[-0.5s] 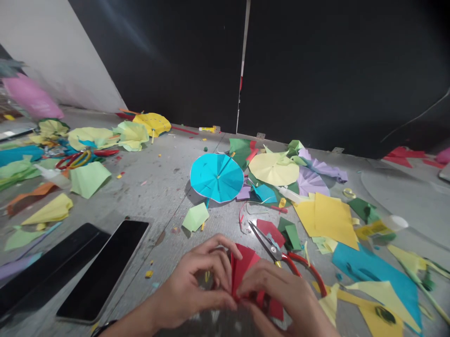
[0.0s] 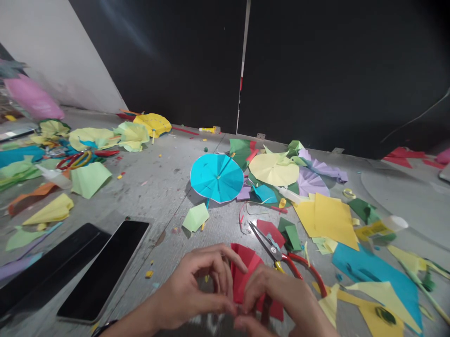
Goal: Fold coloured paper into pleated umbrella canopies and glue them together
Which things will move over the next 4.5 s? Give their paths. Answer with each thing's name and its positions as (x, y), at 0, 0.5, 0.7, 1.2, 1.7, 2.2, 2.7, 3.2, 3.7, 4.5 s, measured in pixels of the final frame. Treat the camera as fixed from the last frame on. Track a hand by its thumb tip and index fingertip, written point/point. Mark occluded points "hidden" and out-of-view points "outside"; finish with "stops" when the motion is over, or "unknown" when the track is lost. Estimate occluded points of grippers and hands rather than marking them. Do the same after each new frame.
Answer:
red pleated paper: (245, 270) (243, 276) (243, 275) (244, 275) (244, 264) (244, 264) (244, 264) (244, 264) (244, 280) (246, 285)
small pale yellow paper scrap: (207, 279) (207, 279) (207, 279) (207, 279) (207, 279) (204, 298) (201, 320) hidden hidden hidden
left hand: (242, 310)/(225, 304) (199, 228)/(247, 245) (190, 218)/(246, 242) (190, 219)/(249, 243) (184, 215)/(231, 235) (174, 215)/(193, 252) (176, 213)/(195, 247) (172, 209)/(209, 209) (172, 213)/(215, 218) (178, 214)/(223, 222)

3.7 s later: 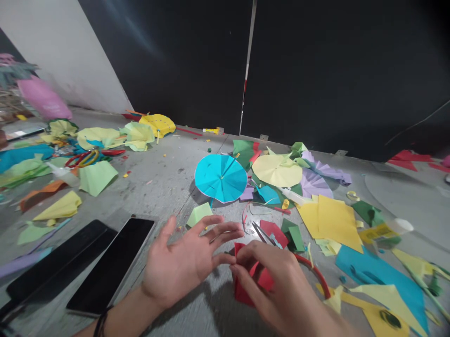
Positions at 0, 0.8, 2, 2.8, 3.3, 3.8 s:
red pleated paper: (249, 278) (252, 282) (254, 281) (241, 272) (248, 266) (255, 259)
left hand: (179, 211)/(222, 217) (185, 212)/(229, 221) (236, 255)/(234, 265) (234, 254)/(237, 263) unknown
right hand: (238, 267)/(235, 274) (246, 259)/(238, 263) (272, 265)/(244, 252) (281, 251)/(266, 251) unknown

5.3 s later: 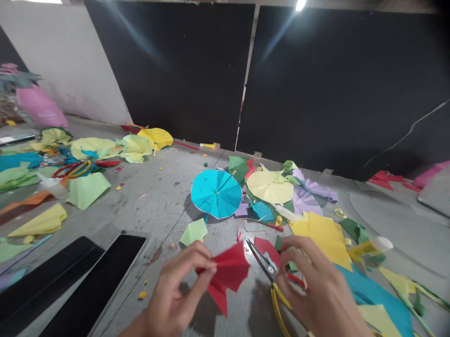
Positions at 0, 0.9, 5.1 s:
red pleated paper: (226, 271) hidden (241, 305)
right hand: (287, 266)/(282, 273) (262, 294)/(256, 262) (259, 301)/(242, 313)

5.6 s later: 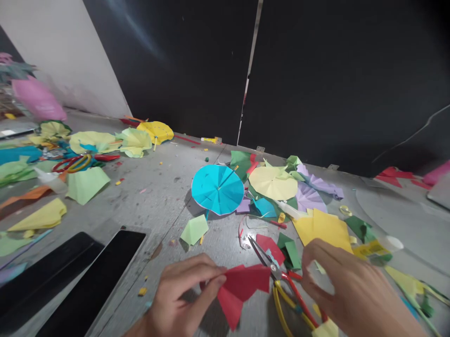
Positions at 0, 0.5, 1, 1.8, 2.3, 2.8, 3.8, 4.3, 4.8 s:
red pleated paper: (238, 286) (246, 300) (240, 283) (248, 287) (251, 295) (250, 305) (234, 261) stops
left hand: (220, 278)/(229, 289) (231, 300)/(242, 308) (226, 257)/(223, 274) (232, 284)/(233, 268) (232, 290)/(245, 289) (228, 296)/(241, 302) (205, 255)/(208, 251) unknown
right hand: (311, 268)/(305, 279) (280, 284)/(270, 301) (280, 294)/(266, 269) (271, 286)/(256, 273) (278, 285)/(265, 281) unknown

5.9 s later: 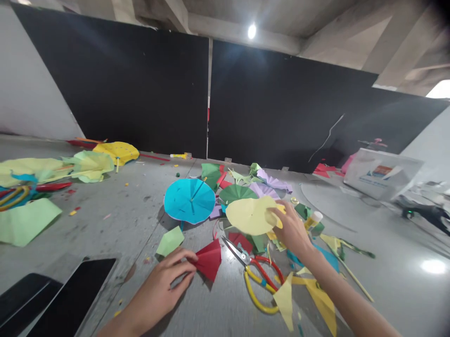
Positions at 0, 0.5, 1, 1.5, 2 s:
pale yellow paper umbrella: (253, 215) (262, 169) (260, 229) (260, 219) (261, 154)
right hand: (274, 219)/(268, 209) (289, 192)/(276, 179) (274, 272)/(250, 255) (278, 248)/(259, 236) (273, 183)/(265, 170)

